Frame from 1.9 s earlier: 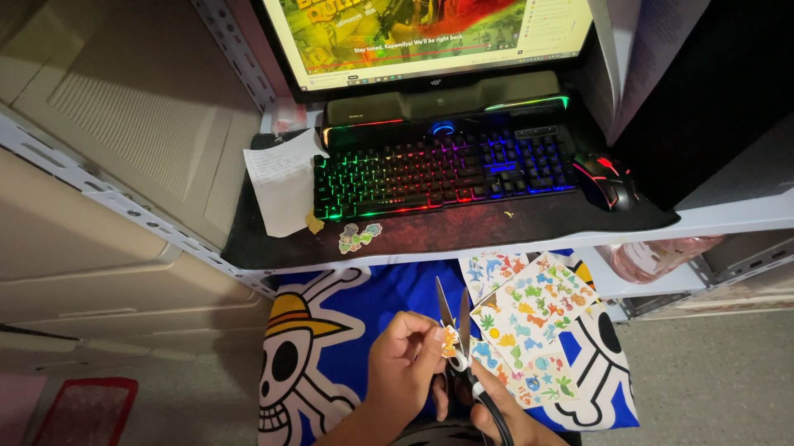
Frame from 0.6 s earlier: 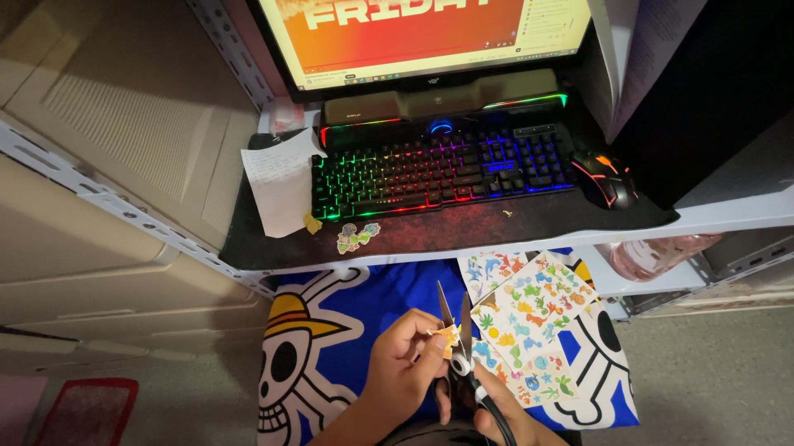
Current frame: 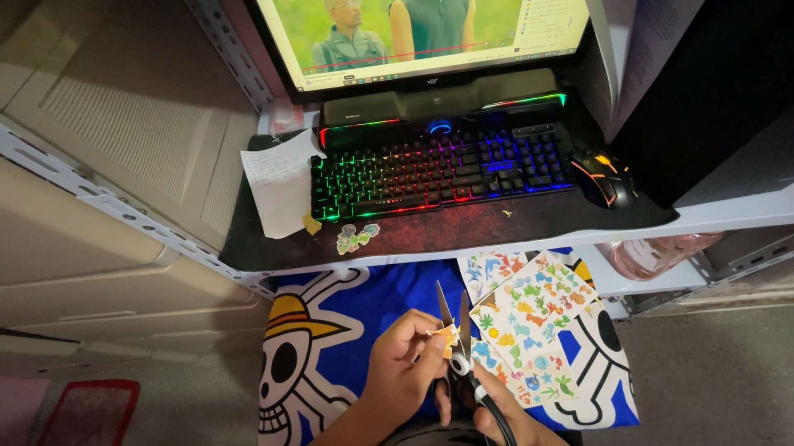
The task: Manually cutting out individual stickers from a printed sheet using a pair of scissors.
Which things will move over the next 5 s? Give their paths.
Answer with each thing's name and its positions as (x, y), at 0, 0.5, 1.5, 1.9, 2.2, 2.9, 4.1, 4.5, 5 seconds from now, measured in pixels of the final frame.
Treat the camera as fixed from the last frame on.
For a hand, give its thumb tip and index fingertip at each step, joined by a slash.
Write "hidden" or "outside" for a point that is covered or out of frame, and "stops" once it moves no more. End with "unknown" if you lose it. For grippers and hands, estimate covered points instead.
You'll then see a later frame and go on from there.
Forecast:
right hand: (486, 414)/(424, 371) (486, 412)/(423, 373) (480, 418)/(430, 391) (480, 417)/(428, 388) (480, 419)/(427, 386) (481, 417)/(429, 384) stops

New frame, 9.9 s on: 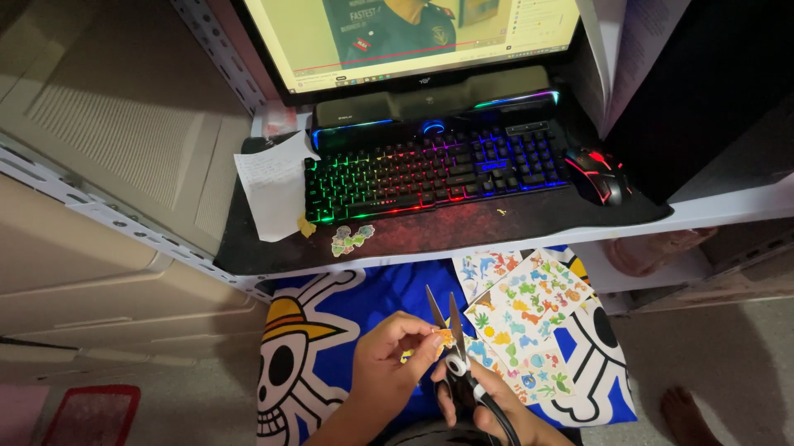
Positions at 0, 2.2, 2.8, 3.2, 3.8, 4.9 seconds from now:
black and white scissors: (457, 364) hidden hidden (449, 361) (446, 357) (491, 242)
small orange sticker piece: (444, 337) (452, 330) (447, 333) (449, 333) (448, 329) (392, 328)
left hand: (438, 339)/(432, 340) (443, 353)/(453, 340) (440, 341)/(430, 330) (441, 341)/(431, 332) (466, 351)/(440, 322) (391, 331)/(391, 333)

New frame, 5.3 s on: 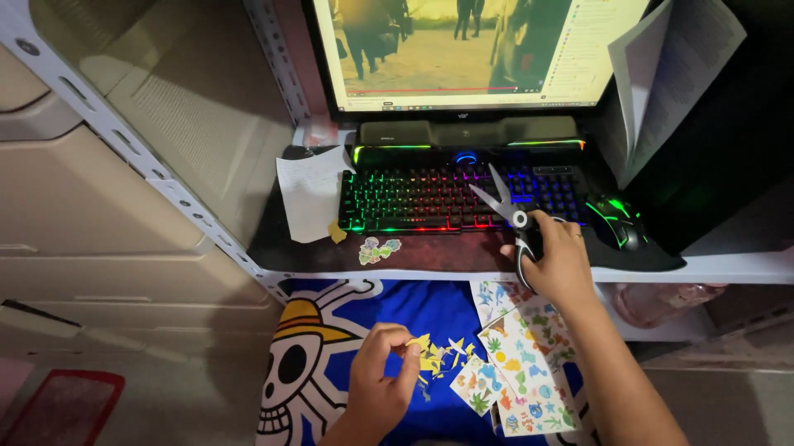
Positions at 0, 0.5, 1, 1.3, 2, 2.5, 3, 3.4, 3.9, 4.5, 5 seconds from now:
black and white scissors: (520, 221) (515, 218) (521, 227) (529, 231) (490, 321) (496, 333) (505, 340) (452, 388) (449, 385) (449, 384) (457, 384)
small orange sticker piece: (413, 342) (414, 345) (418, 354) (424, 356) (434, 374) (448, 364) (443, 368) (451, 357) (452, 361) (452, 370) (452, 371)
left hand: (415, 346)/(412, 349) (414, 349)/(412, 349) (417, 357)/(419, 354) (422, 362)/(423, 357) (424, 381)/(428, 379) (441, 365)/(439, 367) (445, 363)/(443, 369) (447, 350)/(438, 360) (447, 347)/(441, 363) (447, 356)/(437, 367) (446, 356)/(433, 370)
right hand: (505, 249)/(527, 218) (502, 246)/(524, 214) (506, 258)/(527, 223) (514, 262)/(533, 227) (466, 371)/(461, 332) (449, 371)/(466, 334) (477, 386)/(473, 349) (457, 439)/(427, 387) (453, 432)/(420, 396) (445, 427)/(415, 384) (451, 425)/(430, 367)

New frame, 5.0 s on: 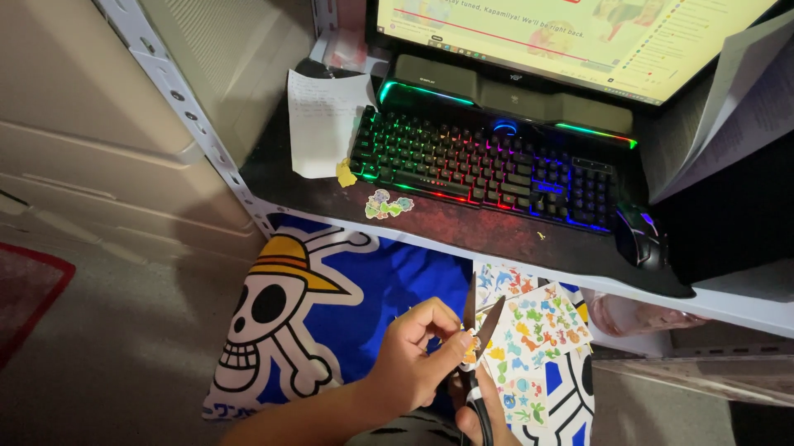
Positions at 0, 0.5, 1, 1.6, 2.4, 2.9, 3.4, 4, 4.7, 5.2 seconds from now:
right hand: (461, 405)/(437, 338) (462, 409)/(446, 336) (463, 406)/(460, 342) (465, 406)/(434, 339) (474, 412)/(435, 360) (475, 415)/(463, 353) (481, 423)/(425, 365) (473, 428)/(429, 377) (469, 426)/(429, 379) (476, 427)/(430, 386)

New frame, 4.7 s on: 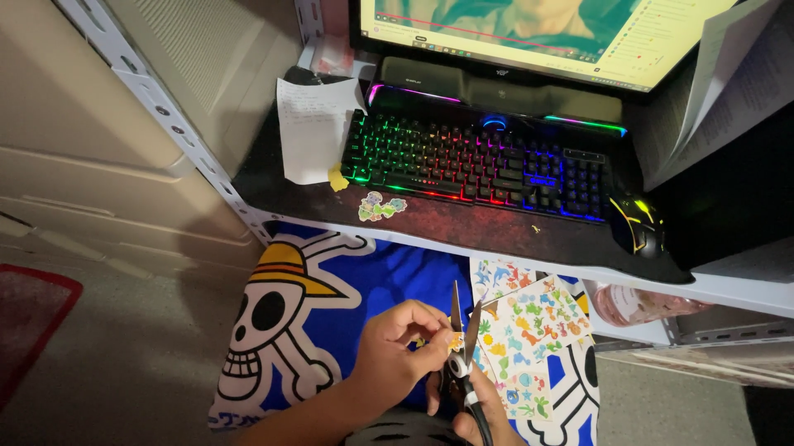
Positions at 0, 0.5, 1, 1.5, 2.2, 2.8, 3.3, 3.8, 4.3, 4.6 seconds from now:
left hand: (451, 336)/(439, 336) (452, 337)/(439, 338) (454, 338)/(442, 340) (458, 345)/(442, 352) (449, 335)/(461, 327) (452, 341)/(453, 332) (453, 344)/(453, 337) (454, 341)/(453, 336) (455, 344)/(451, 334) (453, 343)/(452, 329)
right hand: (464, 421)/(426, 377) (470, 421)/(427, 384) (468, 417)/(428, 389) (464, 404)/(437, 340) (478, 424)/(437, 372) (478, 426)/(434, 375) (477, 426)/(433, 375) (473, 423)/(436, 374) (472, 420)/(431, 371) (472, 416)/(435, 370)

